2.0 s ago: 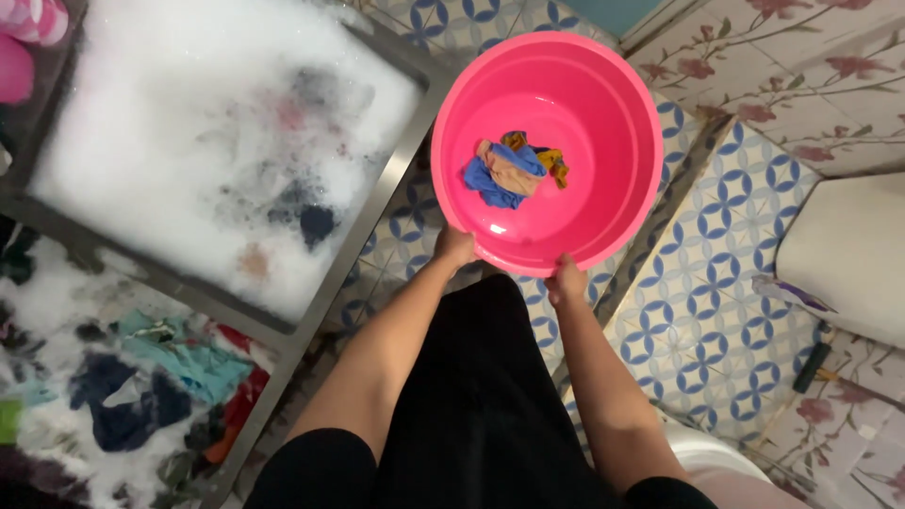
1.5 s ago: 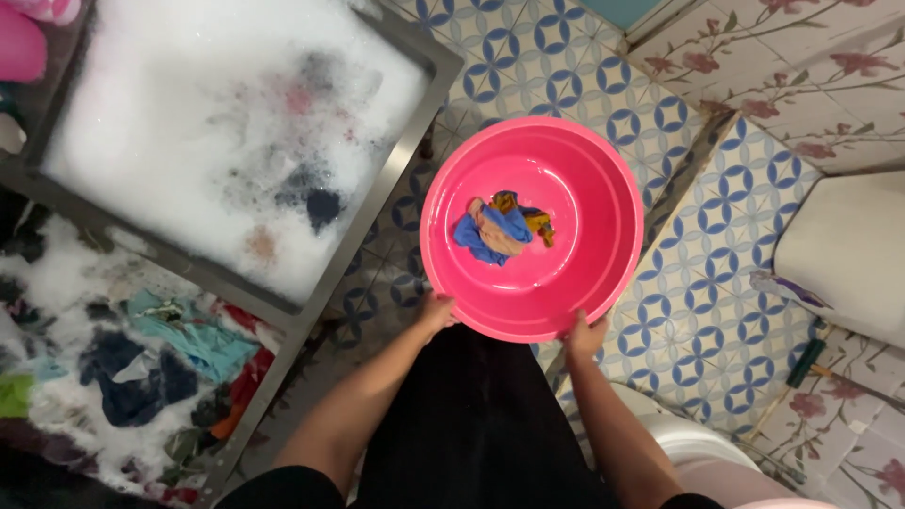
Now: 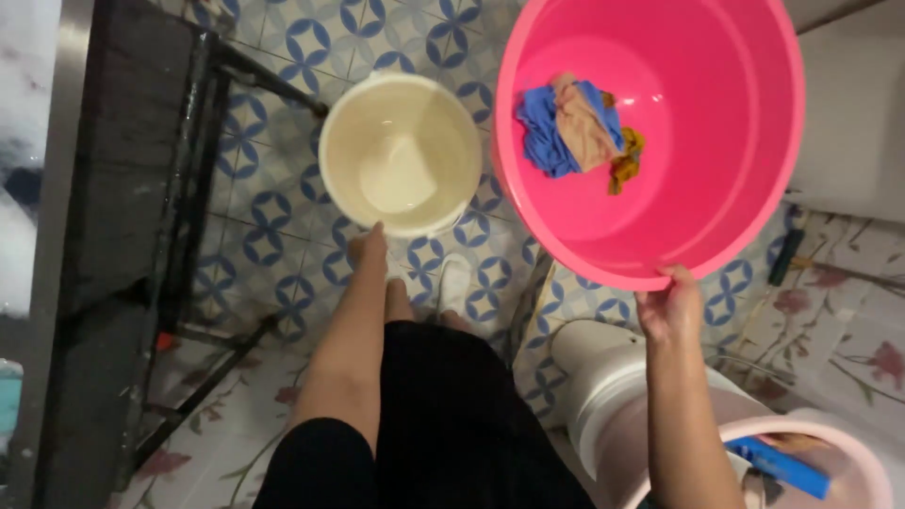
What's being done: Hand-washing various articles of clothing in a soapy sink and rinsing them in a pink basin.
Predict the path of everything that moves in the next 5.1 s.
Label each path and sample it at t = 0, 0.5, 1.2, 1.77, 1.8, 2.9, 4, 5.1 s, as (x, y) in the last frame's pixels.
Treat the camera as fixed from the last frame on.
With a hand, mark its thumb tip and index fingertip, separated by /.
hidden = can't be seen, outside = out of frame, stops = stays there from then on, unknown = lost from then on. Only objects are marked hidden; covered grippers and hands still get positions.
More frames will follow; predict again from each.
pink plastic basin: (646, 130) (688, 174) (586, 136) (440, 139) (438, 140) (384, 147) stops
cream plastic bucket: (400, 156) (434, 148) (412, 146) hidden hidden hidden hidden hidden
left hand: (392, 231)/(386, 248) (398, 184)/(377, 180) (409, 208)/(396, 209) (275, 213)/(302, 186) (274, 212)/(300, 186) (343, 366)/(272, 326) outside outside
right hand: (663, 273)/(664, 262) (685, 298)/(685, 287) (630, 271)/(627, 255) (535, 243)/(535, 223) (533, 241)/(533, 221) (451, 324)/(432, 263) outside outside

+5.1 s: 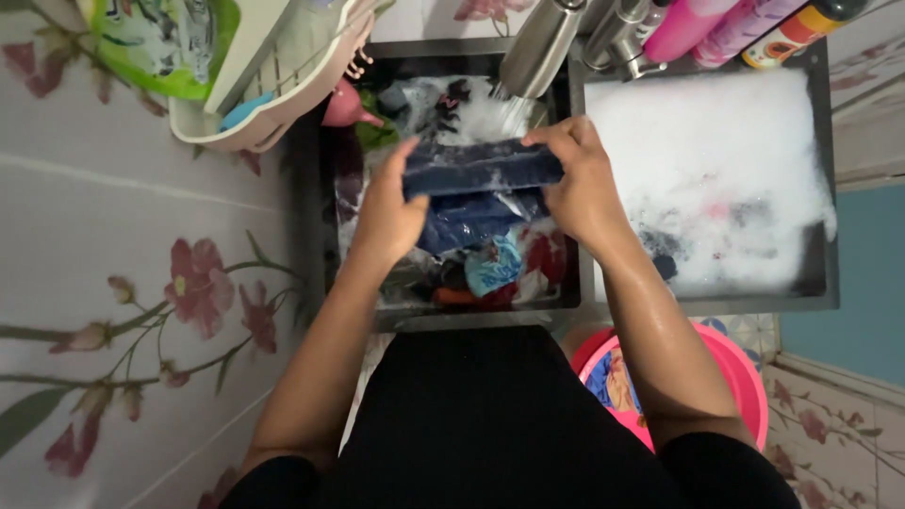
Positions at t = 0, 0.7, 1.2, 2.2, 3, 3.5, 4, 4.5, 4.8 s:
navy blue garment: (478, 191) (462, 174) (453, 208) (455, 200) (453, 224) (458, 210) (463, 223) (462, 232) (455, 197)
left hand: (422, 197)/(411, 135) (388, 168)/(392, 121) (422, 252)/(445, 213) (406, 199)/(410, 166) (404, 225)/(385, 212) (446, 231)/(436, 218) (449, 205)/(469, 208) (435, 203)/(463, 209) (387, 177)/(422, 188)
right hand: (551, 179)/(528, 137) (548, 160)/(532, 119) (492, 228)/(472, 192) (517, 189)/(481, 167) (509, 215)/(486, 202) (480, 218)/(471, 195) (482, 194)/(480, 179) (504, 166)/(461, 189) (513, 164)/(511, 162)

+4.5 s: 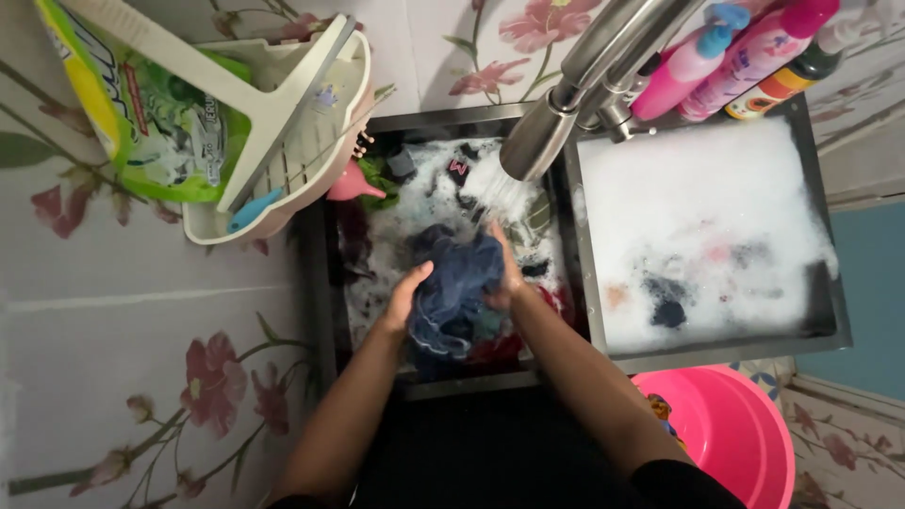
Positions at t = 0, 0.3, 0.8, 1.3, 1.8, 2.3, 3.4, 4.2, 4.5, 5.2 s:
navy blue garment: (455, 287) (446, 251) (441, 258) (433, 258) (454, 253) (467, 238) (483, 216) (491, 250) (481, 243) (475, 205)
left hand: (427, 262)/(455, 265) (378, 238)/(414, 244) (417, 247)/(441, 245) (423, 242)/(445, 243) (467, 290)/(418, 217) (464, 257)/(442, 220) (502, 257)/(504, 218) (514, 254)/(516, 230) (504, 240)/(495, 221) (495, 228)/(486, 199)
right hand: (491, 220)/(451, 243) (500, 215)/(497, 212) (437, 277)/(436, 254) (429, 281)/(431, 261) (463, 250)/(457, 238) (493, 240)/(527, 195) (459, 213)/(471, 203) (455, 219)/(454, 195) (458, 203)/(467, 181) (465, 265)/(459, 241)

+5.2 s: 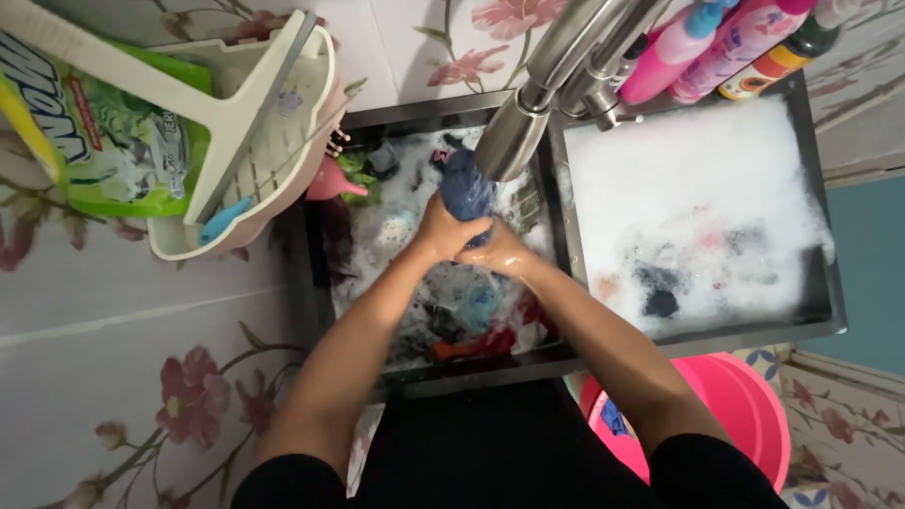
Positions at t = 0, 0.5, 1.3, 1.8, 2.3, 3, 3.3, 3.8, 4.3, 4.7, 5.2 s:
navy blue garment: (467, 195) (498, 285) (655, 459) stops
turquoise garment: (477, 304) (477, 304) (477, 304) (477, 304) (477, 304) (463, 243) (442, 263) (454, 256) (471, 261) (448, 248) (452, 221)
left hand: (487, 219)/(478, 189) (539, 302)/(531, 278) (621, 469)/(621, 445) (582, 447)/(583, 425) (641, 427)/(649, 418) (426, 268)/(438, 279) (451, 240)/(465, 243) (462, 240)/(468, 251) (460, 241)/(472, 234) (438, 243)/(444, 256) (460, 233)/(463, 245)
right hand: (458, 257)/(452, 232) (495, 311)/(507, 278) (634, 497)/(667, 488) outside/(608, 496) (666, 431)/(663, 419) (462, 256)/(467, 252) (444, 266)/(440, 267) (452, 257)/(450, 253) (514, 214)/(474, 211) (459, 251)/(467, 242) (471, 253)/(473, 229)

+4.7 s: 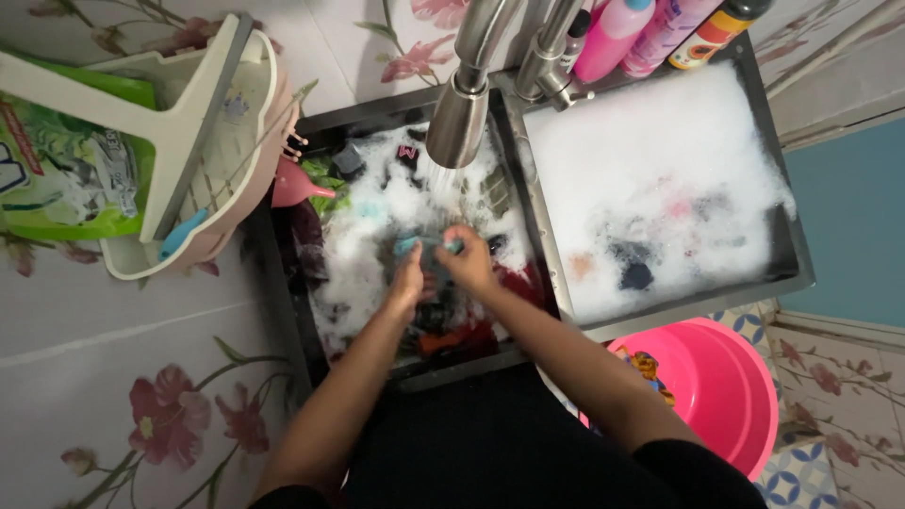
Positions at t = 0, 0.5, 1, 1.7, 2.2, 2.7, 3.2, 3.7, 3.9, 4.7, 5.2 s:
turquoise garment: (427, 249) (427, 222) (430, 250) (430, 259) (453, 191) (444, 187) (446, 206) (449, 266) (521, 329) (616, 397) (616, 397)
left hand: (416, 245)/(424, 257) (436, 233)/(441, 244) (407, 222)/(436, 224) (420, 233)/(433, 234) (485, 200)/(454, 147) (459, 167)/(454, 179) (453, 161)/(457, 178) (465, 228)/(458, 249) (551, 313)/(550, 313) (574, 390)/(579, 373) (675, 398)/(685, 389)
right hand: (436, 251)/(443, 242) (448, 252)/(447, 228) (439, 230)/(445, 232) (440, 254)/(432, 246) (483, 147)/(428, 155) (475, 156)/(446, 150) (425, 228)/(424, 175) (435, 290)/(430, 253) (503, 346)/(533, 285) (588, 451)/(597, 435) (658, 390)/(664, 379)

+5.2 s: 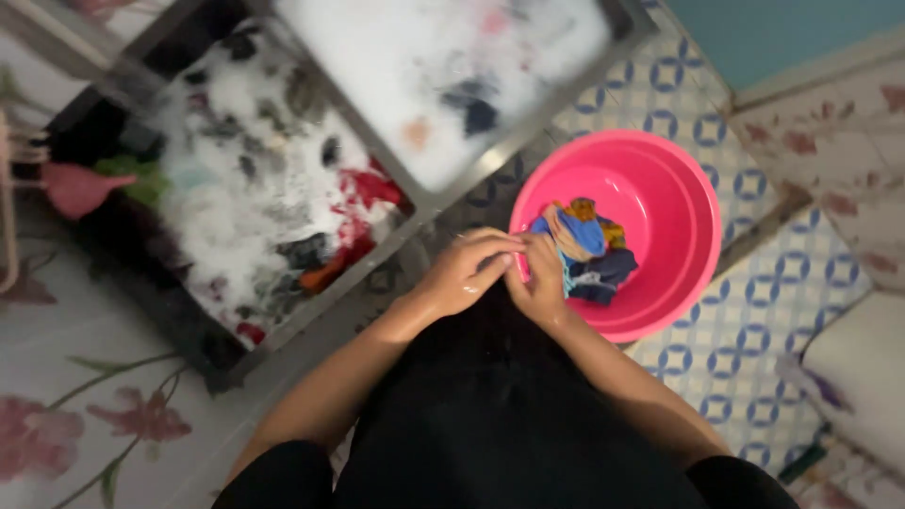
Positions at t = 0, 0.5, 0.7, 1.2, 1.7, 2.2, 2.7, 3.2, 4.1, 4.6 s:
grey garment: hidden (237, 162) (288, 202) (264, 194) (257, 196) (199, 190) (275, 180) (259, 204) (218, 177) (221, 151)
left hand: (510, 262)/(522, 247) (259, 216)/(266, 214) (275, 224)/(286, 221) (261, 192)/(284, 184) (250, 190)/(257, 185) (177, 196)/(179, 196) (257, 178)/(307, 207) (259, 128)/(276, 125) (154, 150)/(246, 142) (264, 169)/(245, 153)
right hand: (510, 257)/(511, 244) (265, 187)/(245, 170) (293, 212)/(296, 200) (234, 201)/(226, 196) (227, 180)/(215, 187) (222, 180)/(177, 158) (270, 181)/(262, 180) (183, 254)/(181, 255) (172, 171)/(172, 158) (183, 159)/(189, 150)

